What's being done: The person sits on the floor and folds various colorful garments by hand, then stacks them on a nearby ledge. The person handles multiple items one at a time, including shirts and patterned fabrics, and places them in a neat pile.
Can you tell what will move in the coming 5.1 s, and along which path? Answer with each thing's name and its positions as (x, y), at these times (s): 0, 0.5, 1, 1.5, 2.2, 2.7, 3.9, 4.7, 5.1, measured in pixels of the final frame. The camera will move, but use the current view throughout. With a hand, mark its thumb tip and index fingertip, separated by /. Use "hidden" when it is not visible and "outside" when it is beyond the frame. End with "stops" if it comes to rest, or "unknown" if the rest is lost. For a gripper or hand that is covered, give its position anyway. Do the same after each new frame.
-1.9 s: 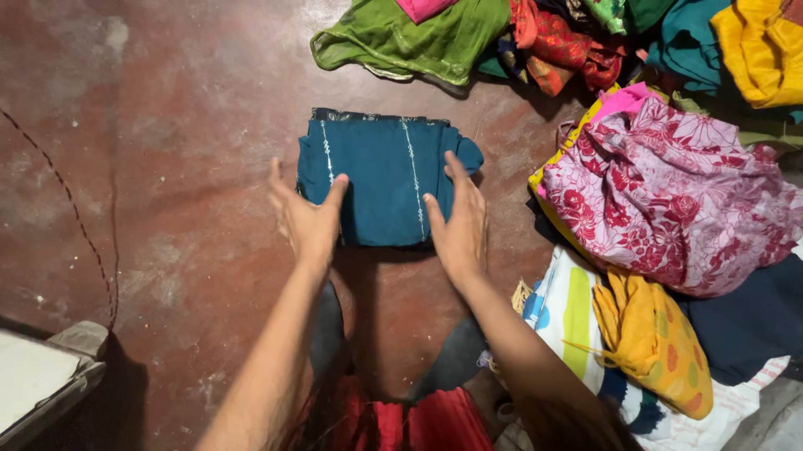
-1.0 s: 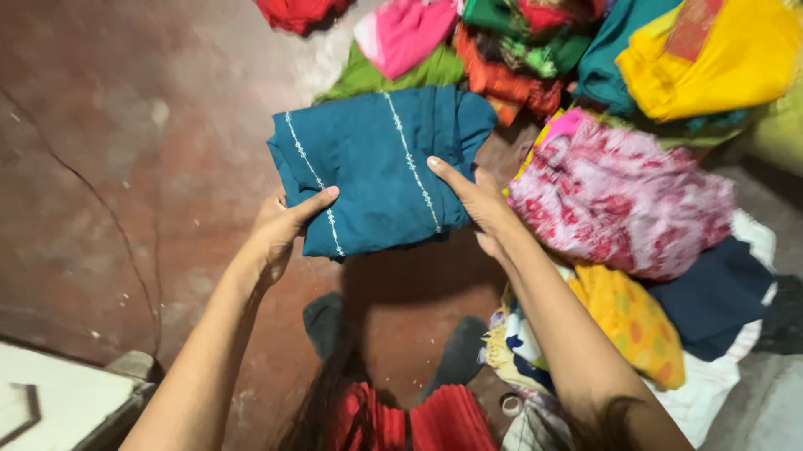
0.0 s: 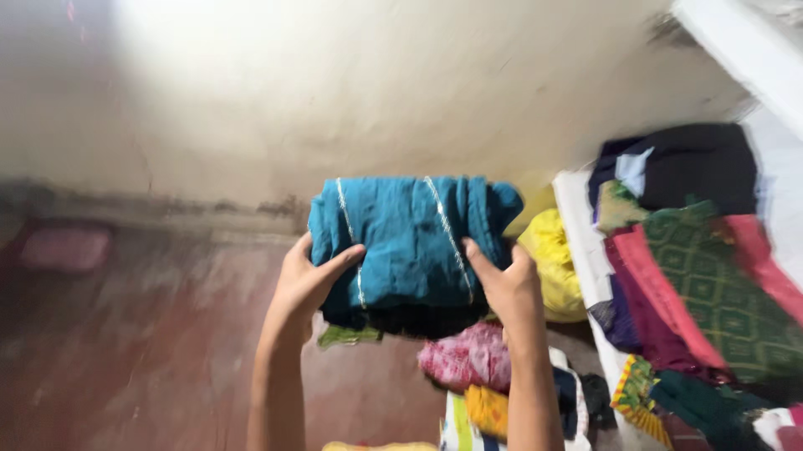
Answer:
dark teal folded bundle with silver stripes: (408, 251) (498, 198) (685, 52) outside outside outside outside outside outside
left hand: (362, 248)/(351, 235) (446, 180)/(437, 163) (623, 31)/(590, 36) outside outside outside outside outside outside
right hand: (467, 241)/(482, 246) (572, 217)/(595, 224) (789, 67)/(795, 86) outside outside outside outside outside outside

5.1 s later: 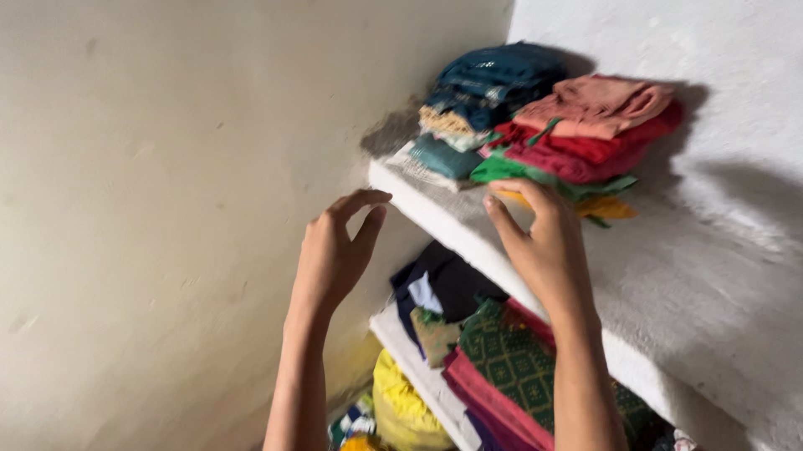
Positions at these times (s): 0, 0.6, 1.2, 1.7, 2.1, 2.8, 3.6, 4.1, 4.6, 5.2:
left hand: (381, 207)/(386, 193) (315, 400)/(322, 367) outside outside outside outside outside outside outside outside
right hand: (488, 201)/(496, 184) (467, 394)/(466, 366) outside outside outside outside outside outside outside outside

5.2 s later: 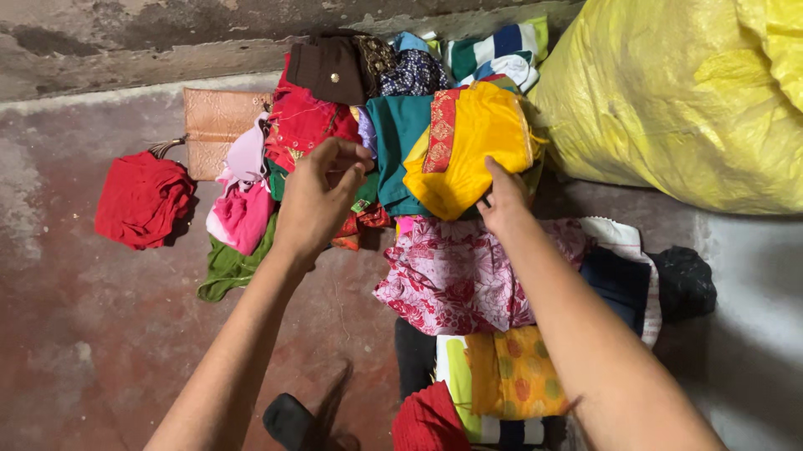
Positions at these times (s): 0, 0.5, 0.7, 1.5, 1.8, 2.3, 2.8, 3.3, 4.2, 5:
yellow garment with red border: (470, 148) (525, 243) (502, 260) (540, 291) stops
teal-green folded cloth: (399, 150) (399, 150) (399, 150) (438, 152) (443, 149) (424, 132) (225, 253) (128, 332) (203, 358) (203, 358)
left hand: (358, 165)/(363, 157) (364, 177)/(367, 168) (368, 177)/(370, 165) (349, 183)/(350, 172) (337, 185)/(339, 177) (354, 225)/(306, 152) (233, 268)/(206, 256) (155, 379)/(113, 364) (194, 302)/(198, 287) (418, 193)/(421, 180)
right hand: (486, 159)/(495, 159) (554, 282)/(546, 257) (535, 277)/(539, 274) (466, 183)/(485, 180) (459, 188)/(484, 176) (422, 152)/(436, 136) (305, 227)/(305, 221) (233, 302)/(237, 300) (320, 244)/(322, 236) (513, 213)/(538, 202)

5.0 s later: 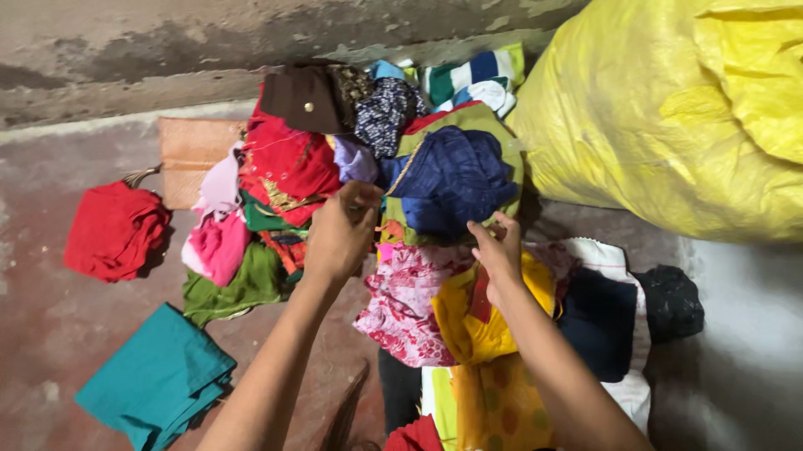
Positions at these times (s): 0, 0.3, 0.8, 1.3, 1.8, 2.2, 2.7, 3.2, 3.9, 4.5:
navy blue satin garment: (452, 179) (451, 182) (372, 184) (376, 204) (320, 217) (296, 205) (297, 205) (300, 218) (345, 181) (304, 143)
olive green garment: (483, 129) (483, 129) (483, 129) (456, 184) (369, 202) (352, 192) (347, 194) (310, 199) (374, 182) (264, 157)
red garment with gold trim: (433, 119) (433, 119) (433, 119) (433, 119) (433, 119) (447, 160) (417, 153) (343, 151) (384, 136) (279, 87)
dark green garment: hidden hidden hidden hidden (498, 145) (498, 145) (457, 144) (368, 171) (412, 165) (347, 147)
turquoise blue folded garment: hidden hidden hidden hidden (462, 232) (462, 232) (440, 215) (373, 231) (418, 232) (483, 199)
left hand: (370, 208)/(374, 196) (389, 211)/(386, 196) (393, 219)/(369, 196) (378, 224)/(356, 195) (350, 230)/(344, 215) (326, 221)/(320, 203) (323, 225)/(308, 205) (340, 222)/(328, 215) (418, 209)/(333, 198) (315, 188)/(314, 181)
right hand: (469, 224)/(494, 212) (474, 194)/(516, 183) (406, 259)/(403, 228) (469, 214)/(482, 206) (410, 256)/(399, 231) (488, 206)/(493, 209) (410, 201)/(435, 172) (376, 245)/(387, 213) (420, 234)/(425, 206) (504, 235)/(513, 201)

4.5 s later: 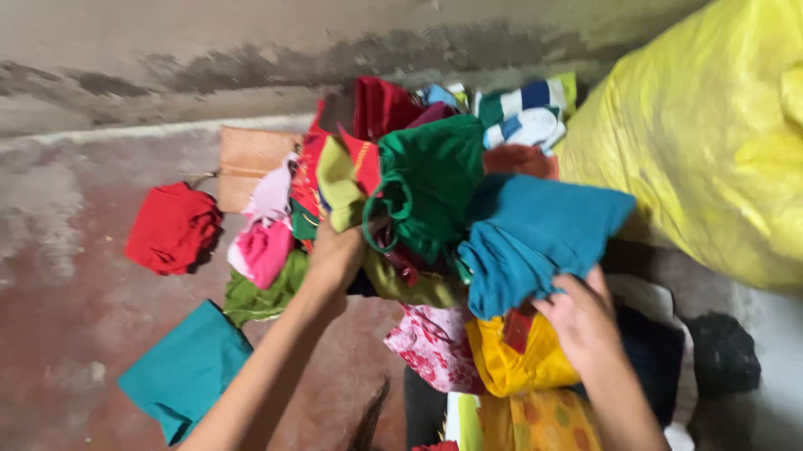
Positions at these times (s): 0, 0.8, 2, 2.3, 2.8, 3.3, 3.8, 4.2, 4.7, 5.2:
navy blue satin garment: (373, 169) (327, 113) (257, 143) stops
olive green garment: (340, 182) (385, 119) (347, 178) stops
red garment with gold trim: (374, 125) (400, 96) hidden hidden hidden hidden (347, 144) stops
dark green garment: (427, 185) (385, 188) (324, 219) stops
turquoise blue folded garment: (540, 241) (486, 221) (161, 398) (236, 417) (227, 392) (158, 353) (182, 381) stops
salmon orange folded garment: (517, 163) (517, 163) (517, 163) (517, 163) (517, 163) (517, 163) (517, 163) (517, 163) (517, 163) (494, 229)
left hand: (382, 215)/(380, 206) (359, 198)/(357, 141) outside/(131, 423) (214, 449)/(202, 424) (199, 430)/(174, 407) (152, 409)/(119, 397) (138, 368)/(135, 355) (301, 293)/(304, 278) (433, 261)/(436, 250) (428, 264)/(432, 257)
right hand: (558, 280)/(570, 246) (504, 258)/(517, 222) (216, 409)/(212, 338) (242, 405)/(255, 373) (250, 399)/(249, 359) (224, 374)/(211, 339) (196, 330)/(201, 323) (385, 282)/(391, 280) (515, 287)/(534, 280) (520, 271)/(523, 268)

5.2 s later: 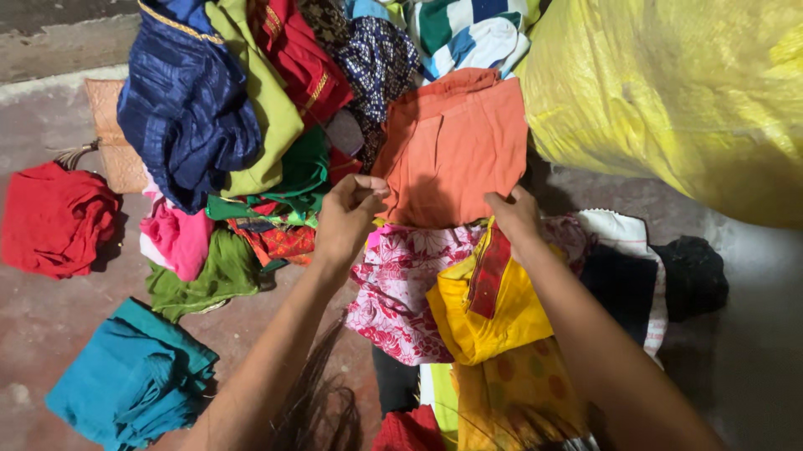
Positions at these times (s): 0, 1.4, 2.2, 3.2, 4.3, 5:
salmon orange folded garment: (452, 148) (171, 369) (42, 343) (120, 368) stops
mustard folded cloth: hidden (394, 134) (394, 134) (394, 134) (449, 160) (364, 194)
left hand: (376, 198)/(380, 189) (169, 427)/(155, 379) (44, 392)/outside (112, 277)/(120, 268) (392, 183)/(403, 187) (368, 213)/(351, 192)
right hand: (486, 195)/(489, 191) (260, 318)/(251, 285) (133, 326)/(135, 288) (234, 212)/(235, 208) (480, 190)/(495, 182) (361, 276)/(371, 244)

